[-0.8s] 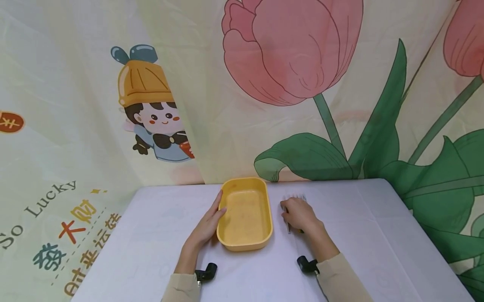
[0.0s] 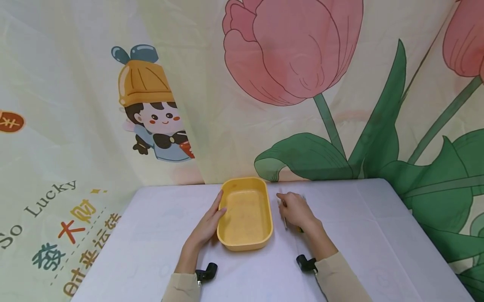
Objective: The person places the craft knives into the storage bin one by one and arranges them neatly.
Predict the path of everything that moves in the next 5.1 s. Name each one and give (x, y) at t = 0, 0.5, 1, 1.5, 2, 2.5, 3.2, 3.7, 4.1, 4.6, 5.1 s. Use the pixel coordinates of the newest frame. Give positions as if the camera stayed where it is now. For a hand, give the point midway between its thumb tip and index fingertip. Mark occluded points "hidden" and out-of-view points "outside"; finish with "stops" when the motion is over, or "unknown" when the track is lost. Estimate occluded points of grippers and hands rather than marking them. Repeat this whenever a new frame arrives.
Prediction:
silver craft knife: (284, 211) (278, 197) (264, 199) (255, 201) (249, 204) (245, 206) (242, 211) (237, 219) (236, 223) stops
right hand: (265, 199) (261, 186) (246, 189) (238, 192) (232, 195) (228, 197) (225, 201) (220, 206) (218, 210) (219, 215) (220, 218)

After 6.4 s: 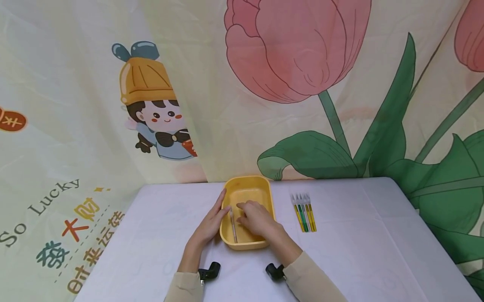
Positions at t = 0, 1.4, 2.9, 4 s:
right hand: (225, 211) (241, 197) (268, 188) (277, 203)

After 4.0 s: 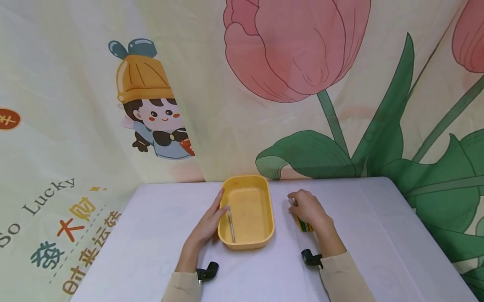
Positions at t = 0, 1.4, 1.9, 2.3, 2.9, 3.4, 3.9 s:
gold craft knife: (296, 214) (291, 214) (291, 212) (289, 205) (282, 195) (277, 193) (264, 197)
right hand: (275, 202) (272, 207) (272, 204) (271, 193) (264, 184) (260, 183) (246, 187)

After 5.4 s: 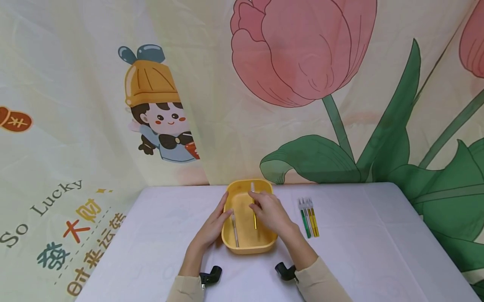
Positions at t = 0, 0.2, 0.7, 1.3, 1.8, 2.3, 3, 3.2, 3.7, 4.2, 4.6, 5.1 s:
gold craft knife: (254, 206) (251, 209) (249, 212) (244, 218) (242, 225) (242, 227) stops
right hand: (236, 199) (233, 200) (230, 203) (226, 208) (223, 212) (223, 216) (223, 221) (223, 222) (222, 224) (222, 223) (222, 222) (227, 214)

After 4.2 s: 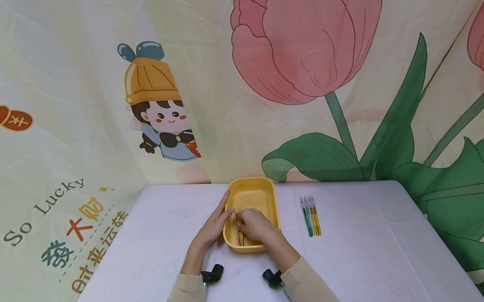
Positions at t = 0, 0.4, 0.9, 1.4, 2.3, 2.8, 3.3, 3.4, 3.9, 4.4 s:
right hand: (224, 222) (224, 221) (228, 213) (235, 204) (251, 194) (261, 190) (268, 191) (269, 192) (275, 191) (278, 190)

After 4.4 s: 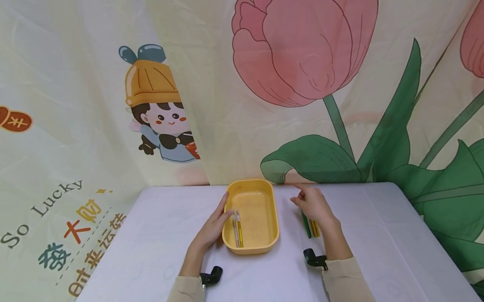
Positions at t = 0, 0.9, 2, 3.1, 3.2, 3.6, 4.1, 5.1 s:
green craft knife: (305, 218) (305, 218) (305, 218) (297, 221) (298, 221) (297, 220) (296, 218) (293, 209)
right hand: (277, 191) (286, 194) (284, 208) (278, 214) (278, 215) (278, 214) (278, 213) (275, 200)

